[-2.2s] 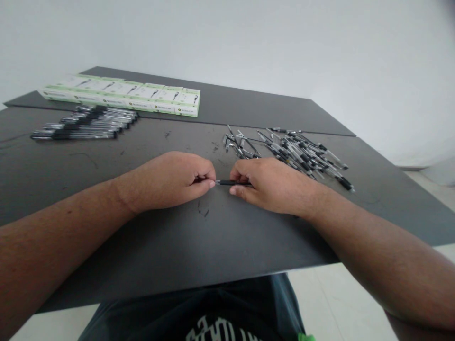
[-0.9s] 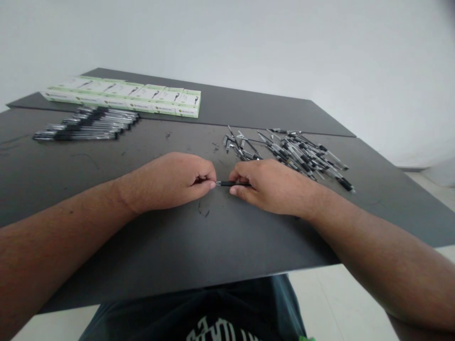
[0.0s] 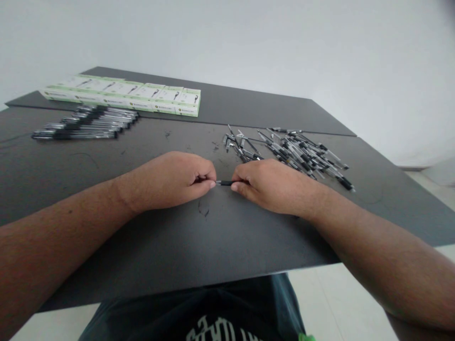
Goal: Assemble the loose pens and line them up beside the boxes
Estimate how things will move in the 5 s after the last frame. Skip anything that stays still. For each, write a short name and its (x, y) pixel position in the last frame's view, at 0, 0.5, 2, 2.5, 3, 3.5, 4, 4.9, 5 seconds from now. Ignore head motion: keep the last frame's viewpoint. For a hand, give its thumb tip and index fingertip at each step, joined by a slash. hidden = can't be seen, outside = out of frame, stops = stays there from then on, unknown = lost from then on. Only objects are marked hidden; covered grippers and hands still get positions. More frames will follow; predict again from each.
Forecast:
right hand: (232, 186)/(237, 190) (230, 186)/(232, 188) (231, 187)/(231, 188) (234, 191)/(231, 184) (234, 181)/(232, 181) (234, 186)/(234, 182) (232, 182)/(237, 188) (232, 185)/(234, 185) (232, 182)/(237, 188)

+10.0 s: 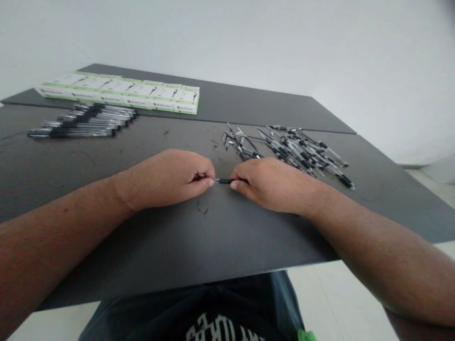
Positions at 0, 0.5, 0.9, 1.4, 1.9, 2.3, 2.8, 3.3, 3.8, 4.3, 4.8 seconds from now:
clear pen with black grip: (225, 181) (226, 180) (242, 147) (255, 123) (252, 124) (250, 126) (249, 131) (232, 156) (232, 161) (235, 156) (235, 155)
small silver pen tip: hidden hidden (254, 174) (254, 174) (255, 175) hidden hidden hidden hidden (212, 143) (215, 147)
left hand: (208, 181)/(207, 185) (209, 180)/(206, 185) (202, 164)/(203, 163) (223, 175)/(225, 175) (252, 175)/(249, 177) (244, 176)/(239, 179) (228, 171)/(226, 173) (203, 144)/(200, 143) (213, 145)/(208, 147) (217, 145)/(208, 144) (222, 148)/(211, 148)
right hand: (231, 184)/(236, 189) (233, 185)/(231, 185) (246, 152)/(242, 154) (257, 130)/(254, 134) (256, 132)/(251, 135) (254, 134)/(250, 137) (252, 138)/(250, 142) (238, 161)/(234, 161) (238, 165)/(234, 164) (241, 161)/(238, 160) (239, 161)/(237, 160)

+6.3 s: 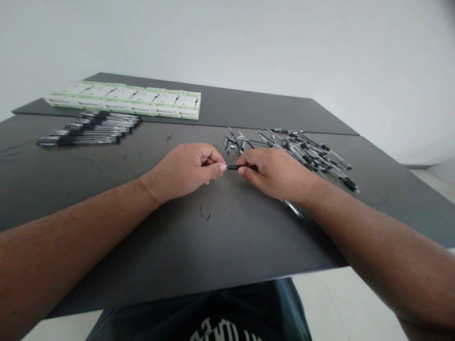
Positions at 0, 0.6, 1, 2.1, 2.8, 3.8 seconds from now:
right hand: (239, 170)/(234, 171) (239, 173)/(237, 172) (238, 173)/(236, 173) (236, 176)/(238, 178) (238, 177)/(240, 183) (238, 174)/(238, 178)

